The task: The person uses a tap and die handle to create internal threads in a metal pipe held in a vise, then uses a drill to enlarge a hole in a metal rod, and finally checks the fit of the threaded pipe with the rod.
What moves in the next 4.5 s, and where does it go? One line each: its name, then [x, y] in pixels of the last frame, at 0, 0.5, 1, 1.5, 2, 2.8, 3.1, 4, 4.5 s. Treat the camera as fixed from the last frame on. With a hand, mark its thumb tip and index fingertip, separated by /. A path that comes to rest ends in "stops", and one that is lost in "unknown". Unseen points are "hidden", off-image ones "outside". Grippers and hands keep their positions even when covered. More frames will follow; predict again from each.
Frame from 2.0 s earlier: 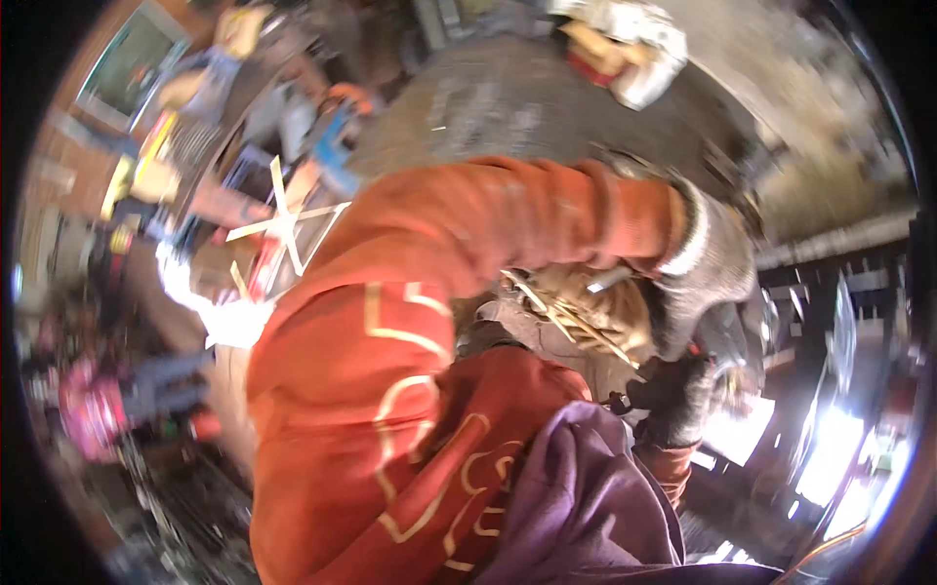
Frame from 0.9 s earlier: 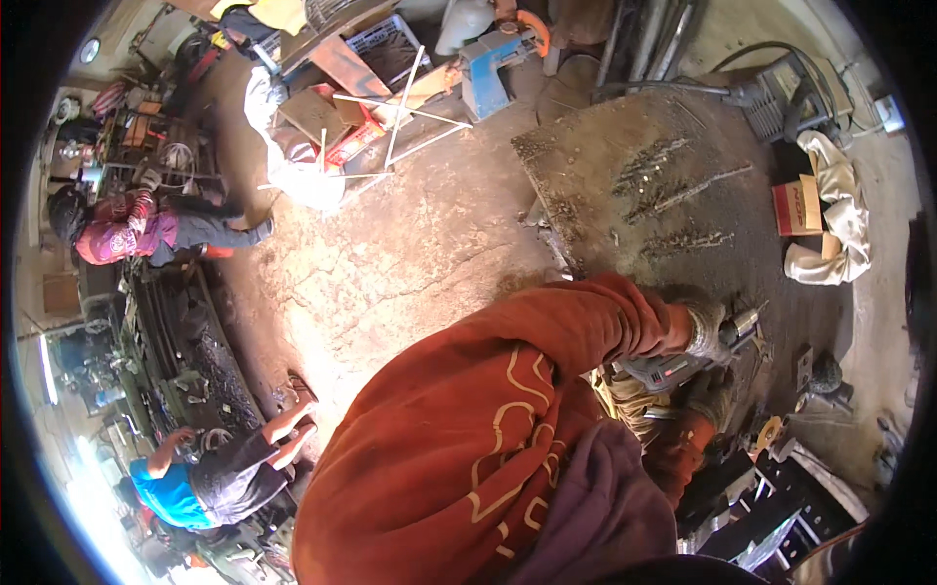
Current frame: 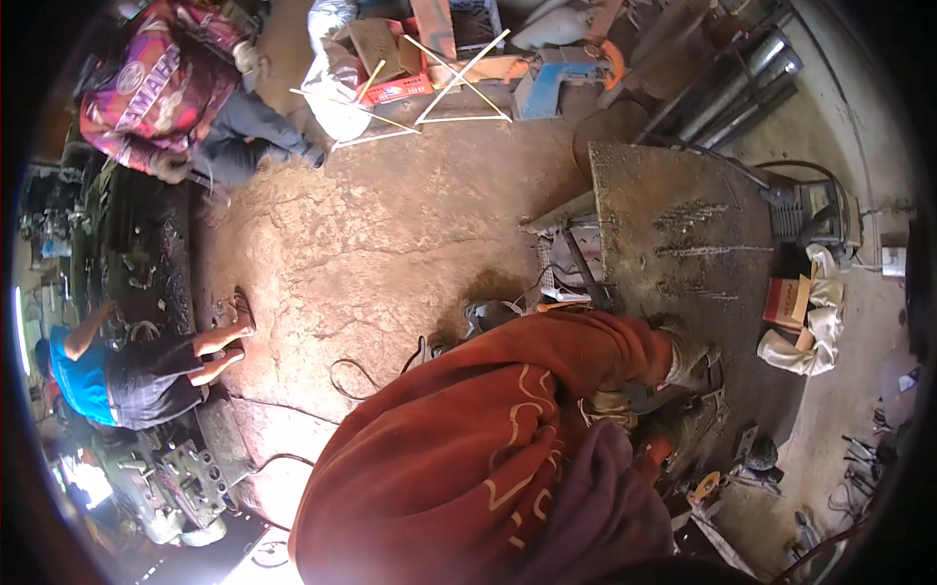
steel tap wrench: hidden [697, 453] outside [621, 579] [618, 567] outside [594, 579] [611, 570] [600, 563]
dark grey electric drill: [654, 396] [666, 415] [681, 438] [698, 468] stops
left hand: [691, 385]/[702, 357] [682, 389]/[701, 357] [728, 529]/[747, 522] [633, 581]/[638, 580] [638, 570]/[639, 553] [649, 570]/[646, 562] outside/[587, 576] [618, 571]/[619, 562] [615, 578]/[608, 583]
right hand: [685, 402]/[691, 407] [683, 451]/[681, 448] outside [589, 581]/[612, 579] [597, 577]/[593, 567] outside [622, 558]/[639, 556] [596, 576]/[606, 565] [604, 578]/[607, 575]

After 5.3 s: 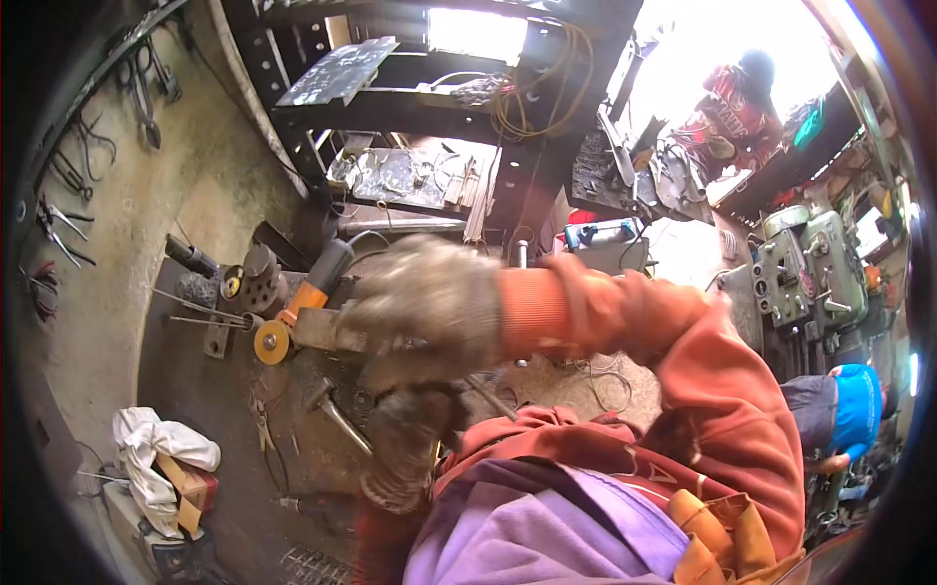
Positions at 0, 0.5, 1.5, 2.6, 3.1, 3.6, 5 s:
steel tap wrench: [471, 383] hidden hidden [458, 381] [417, 402] [437, 373] [425, 330]
left hand: [451, 408]/[436, 391] [438, 406]/[431, 374] [426, 365]/[434, 344] [469, 385]/[431, 352] [446, 406]/[420, 377] [465, 409]/[425, 374] [456, 331]/[423, 311]
right hand: [382, 381]/[361, 334] [394, 389]/[388, 361] [483, 362]/[460, 357] [360, 375]/[358, 338] [366, 353]/[347, 324] [431, 343]/[432, 336] [461, 363]/[459, 356]

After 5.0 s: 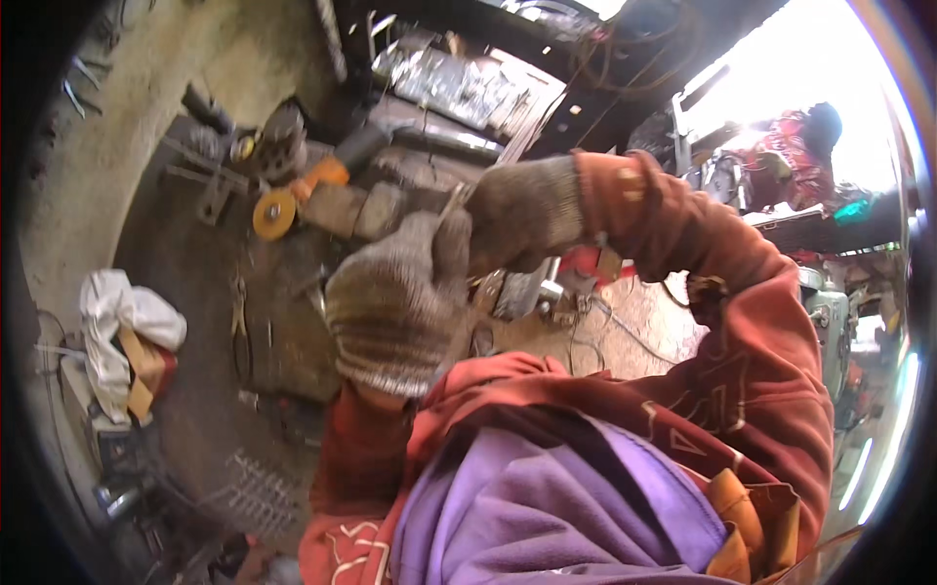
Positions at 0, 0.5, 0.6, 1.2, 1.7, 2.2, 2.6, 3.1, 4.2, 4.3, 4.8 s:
steel tap wrench: [466, 241] [468, 259] [468, 263] [471, 285] [429, 286] [426, 262] [427, 269] hidden [480, 281] [457, 279] [399, 291]
left hand: [507, 252]/[474, 219] [513, 252]/[497, 224] [529, 240]/[513, 214] [471, 295]/[439, 239] [470, 312]/[441, 265] [438, 320]/[413, 274] [443, 314]/[411, 266] [435, 226]/[417, 254] [508, 319]/[466, 273] [519, 323]/[485, 280] [468, 339]/[454, 279]
right hand: [491, 289]/[487, 282] [488, 282]/[493, 293] [499, 265]/[500, 287] [383, 231]/[375, 176] [385, 225]/[390, 208] [367, 241]/[350, 218] [397, 256]/[394, 254] [440, 287]/[433, 289] [380, 245]/[378, 205] [355, 281]/[360, 236] [376, 233]/[374, 220]

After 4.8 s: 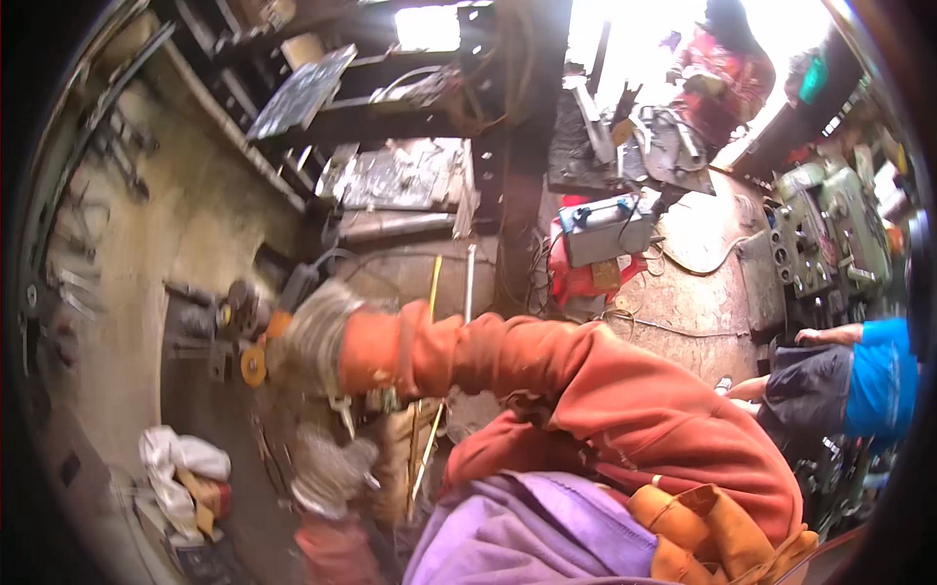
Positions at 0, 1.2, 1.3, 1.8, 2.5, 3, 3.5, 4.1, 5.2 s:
steel tap wrench: [340, 399] [348, 352] [341, 336] [338, 347] [307, 400] [339, 390] [371, 380] [375, 368] [349, 372]
left hand: [377, 431]/[353, 387] [343, 307]/[359, 291] [355, 296]/[375, 280] [325, 314]/[327, 283] [329, 357]/[329, 346] [319, 387]/[324, 384] [337, 373]/[341, 368] [394, 306]/[382, 309] [345, 287]/[342, 248]
right hand: [304, 362]/[303, 351] [334, 373]/[339, 357] [324, 359]/[332, 350] [341, 322]/[359, 305] [301, 351]/[312, 332] [309, 316]/[323, 312] [390, 358]/[396, 358] [355, 364]/[369, 395] [326, 443]/[276, 369]

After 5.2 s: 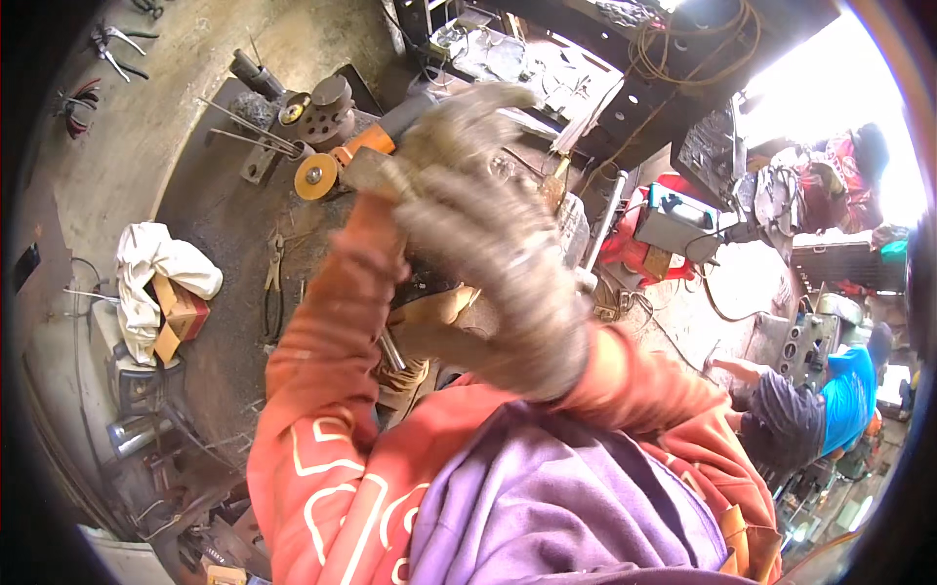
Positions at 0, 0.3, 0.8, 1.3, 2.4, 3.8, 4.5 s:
steel tap wrench: [505, 233] [498, 231] [519, 234] [512, 196] [515, 228] [509, 224] [472, 266]
left hand: [540, 137]/[545, 98] [513, 246]/[469, 164] [471, 155]/[465, 118] [609, 334]/[580, 238] [482, 265]/[457, 209] [395, 165]/[433, 151] [429, 103]/[452, 86]
right hand: [432, 310]/[438, 185] [392, 89]/[401, 35] [501, 264]/[487, 151] [391, 138]/[404, 109] [466, 187]/[426, 144] [436, 119]/[444, 60] [363, 190]/[380, 119]

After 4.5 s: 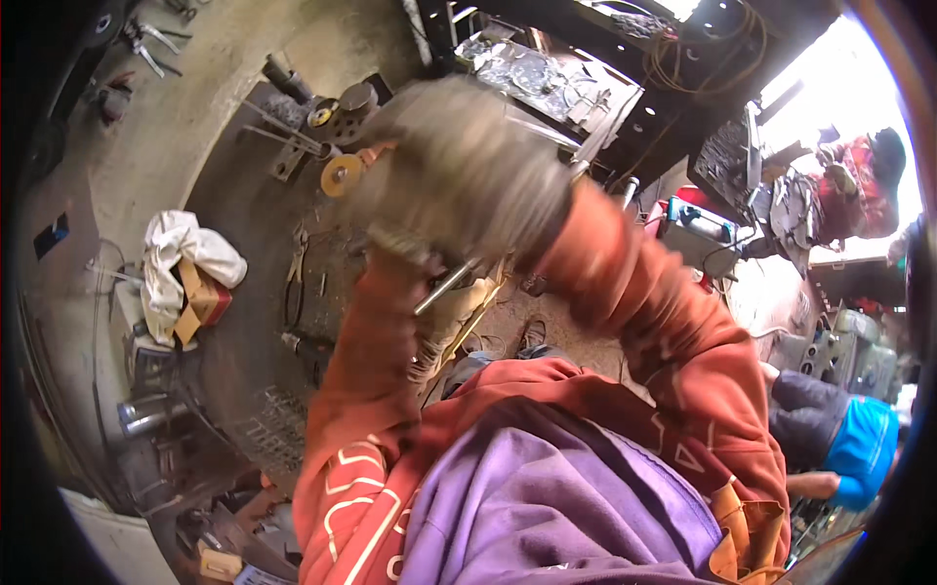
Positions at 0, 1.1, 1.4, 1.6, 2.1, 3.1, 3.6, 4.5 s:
steel tap wrench: [471, 266] [507, 232] [513, 228] [509, 228] [492, 229] [483, 246] [475, 228] [482, 223]
left hand: [427, 113]/[449, 96] [411, 174]/[442, 160] [575, 96]/[565, 133] [483, 175]/[463, 144] [452, 128]/[461, 121] [537, 105]/[535, 139] [634, 340]/[626, 287] [398, 140]/[420, 132]
right hand: [365, 195]/[381, 129] [506, 199]/[485, 148] [342, 361]/[323, 274] [395, 195]/[393, 115] [505, 264]/[506, 138] [564, 230]/[578, 181] [566, 229]/[565, 194] [557, 224]/[560, 195]

